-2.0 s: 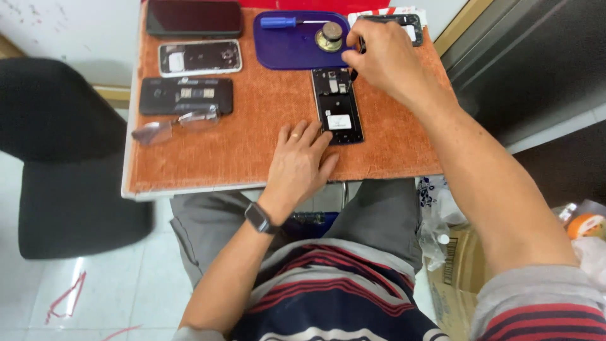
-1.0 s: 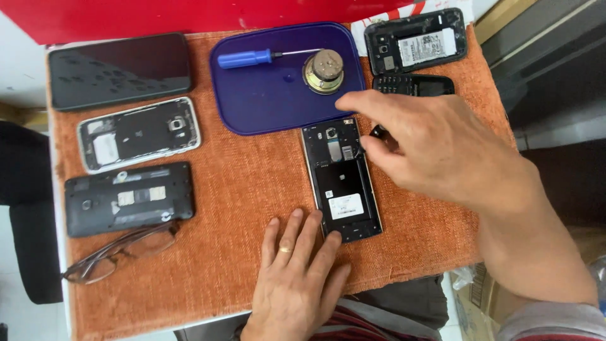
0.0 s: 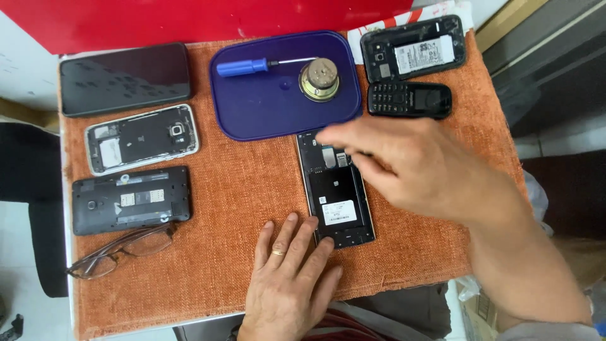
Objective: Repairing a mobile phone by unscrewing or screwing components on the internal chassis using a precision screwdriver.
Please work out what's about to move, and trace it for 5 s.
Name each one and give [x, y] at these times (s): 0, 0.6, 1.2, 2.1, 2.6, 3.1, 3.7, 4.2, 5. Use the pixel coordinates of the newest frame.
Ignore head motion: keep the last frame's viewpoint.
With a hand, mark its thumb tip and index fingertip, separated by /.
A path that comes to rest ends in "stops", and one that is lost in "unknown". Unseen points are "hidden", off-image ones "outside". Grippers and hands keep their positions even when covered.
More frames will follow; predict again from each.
black precision screwdriver: [365, 156] hidden hidden [378, 144] [370, 149] [373, 142] [376, 139] [369, 149] [380, 138]
left hand: [341, 266]/[330, 242] [337, 265]/[329, 244] [320, 259]/[310, 241] [340, 265]/[333, 244] [340, 264]/[330, 241] stops
right hand: [350, 149]/[324, 136] [360, 143]/[325, 129] [359, 142]/[327, 125] [355, 141]/[337, 120] [354, 144]/[327, 123] [358, 139]/[333, 111] [354, 133]/[336, 112] [358, 145]/[325, 123] [359, 140]/[336, 117]

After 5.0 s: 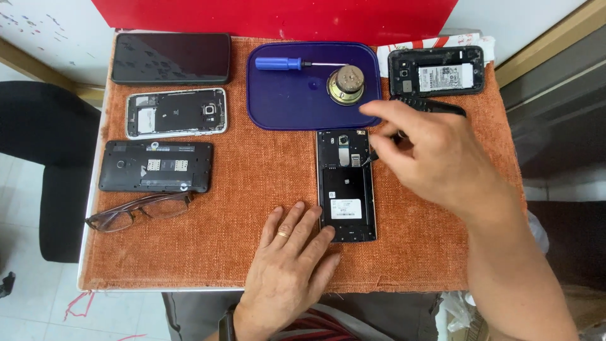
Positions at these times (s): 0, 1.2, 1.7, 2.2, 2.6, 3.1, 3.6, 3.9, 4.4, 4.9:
black precision screwdriver: [394, 139] [392, 139] [380, 148] [379, 140] [369, 144] [379, 149] [376, 154] [380, 151] [392, 155] [410, 168]
left hand: [341, 255]/[332, 231] [341, 254]/[332, 231] [338, 250]/[332, 229] [346, 252]/[342, 221] [346, 249]/[342, 221] [344, 252]/[340, 222] [343, 253]/[339, 223] [342, 258]/[339, 224] [325, 257]/[328, 224] [357, 184]/[355, 160]
right hand: [374, 139]/[357, 115] [370, 138]/[358, 109] [368, 144]/[338, 115] [363, 141]/[347, 117] [369, 149]/[339, 122] [359, 150]/[352, 117] [371, 154]/[355, 129] [373, 155]/[358, 127] [379, 155]/[358, 115] [399, 167]/[383, 122]

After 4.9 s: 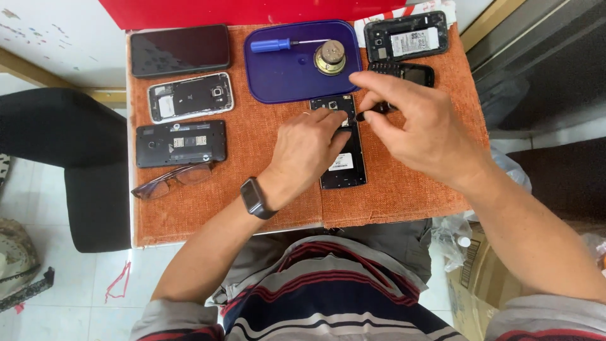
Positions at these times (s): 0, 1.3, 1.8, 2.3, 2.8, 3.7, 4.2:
black precision screwdriver: [379, 109] [434, 146] [433, 146] [429, 148] [402, 156] [341, 161] [340, 162]
left hand: [346, 135]/[342, 117] [318, 50]/[322, 50] [306, 53]/[318, 45] [304, 159]/[299, 140] [321, 188]/[311, 167] stops
right hand: [372, 110]/[354, 75] [432, 146]/[450, 120] [435, 146]/[453, 115] [436, 135]/[457, 114] [411, 131]/[418, 121] [344, 141]/[344, 133] [342, 143]/[341, 136]

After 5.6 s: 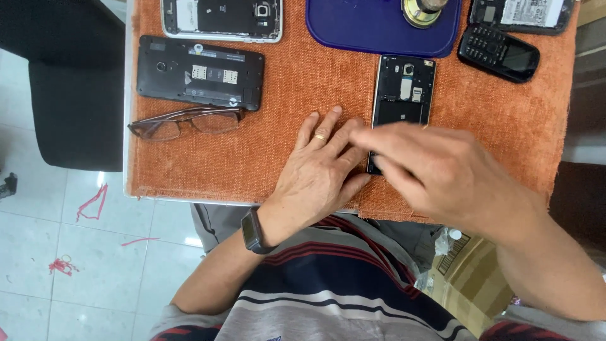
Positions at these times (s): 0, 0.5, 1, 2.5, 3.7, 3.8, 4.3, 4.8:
left hand: [368, 179]/[370, 136] [378, 184]/[369, 126] [382, 190]/[379, 127] [380, 180]/[373, 130] stops
right hand: [376, 155]/[358, 136] [389, 153]/[364, 150] [393, 151]/[381, 133] [387, 153]/[379, 135] [382, 164]/[362, 150] [386, 154]/[371, 137] [388, 170]/[369, 158] [389, 151]/[369, 136]

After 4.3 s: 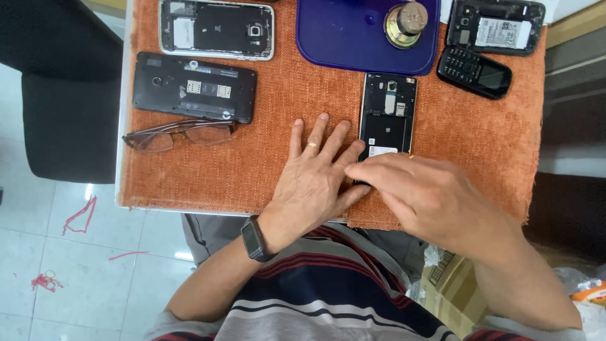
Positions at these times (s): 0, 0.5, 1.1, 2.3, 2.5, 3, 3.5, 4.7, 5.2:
left hand: [369, 188]/[361, 142] [368, 189]/[359, 140] [370, 187]/[360, 143] [366, 191]/[360, 146] [366, 191]/[359, 146] [367, 198]/[364, 146] [369, 201]/[362, 143] [365, 199]/[360, 148] [367, 196]/[357, 152]
right hand: [373, 180]/[355, 169] [374, 162]/[355, 148] [364, 166]/[352, 149] [372, 177]/[374, 172] [375, 181]/[351, 164] [366, 179]/[363, 167] [371, 183]/[351, 157] [365, 168]/[375, 163] [342, 158]/[352, 165]

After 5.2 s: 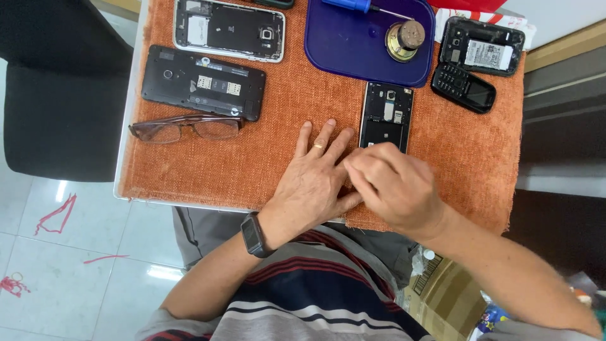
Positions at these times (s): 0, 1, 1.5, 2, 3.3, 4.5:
black precision screwdriver: hidden [403, 156] [397, 137] hidden hidden hidden
left hand: [368, 195]/[359, 153] [358, 179]/[361, 155] [403, 167]/[427, 146] [400, 161]/[420, 146] [395, 168]/[423, 153] [391, 172]/[422, 173]
right hand: [348, 156]/[359, 162] [389, 159]/[389, 121] [385, 159]/[389, 170] [410, 205]/[412, 192] [406, 100]/[401, 96] [408, 98]/[400, 93]

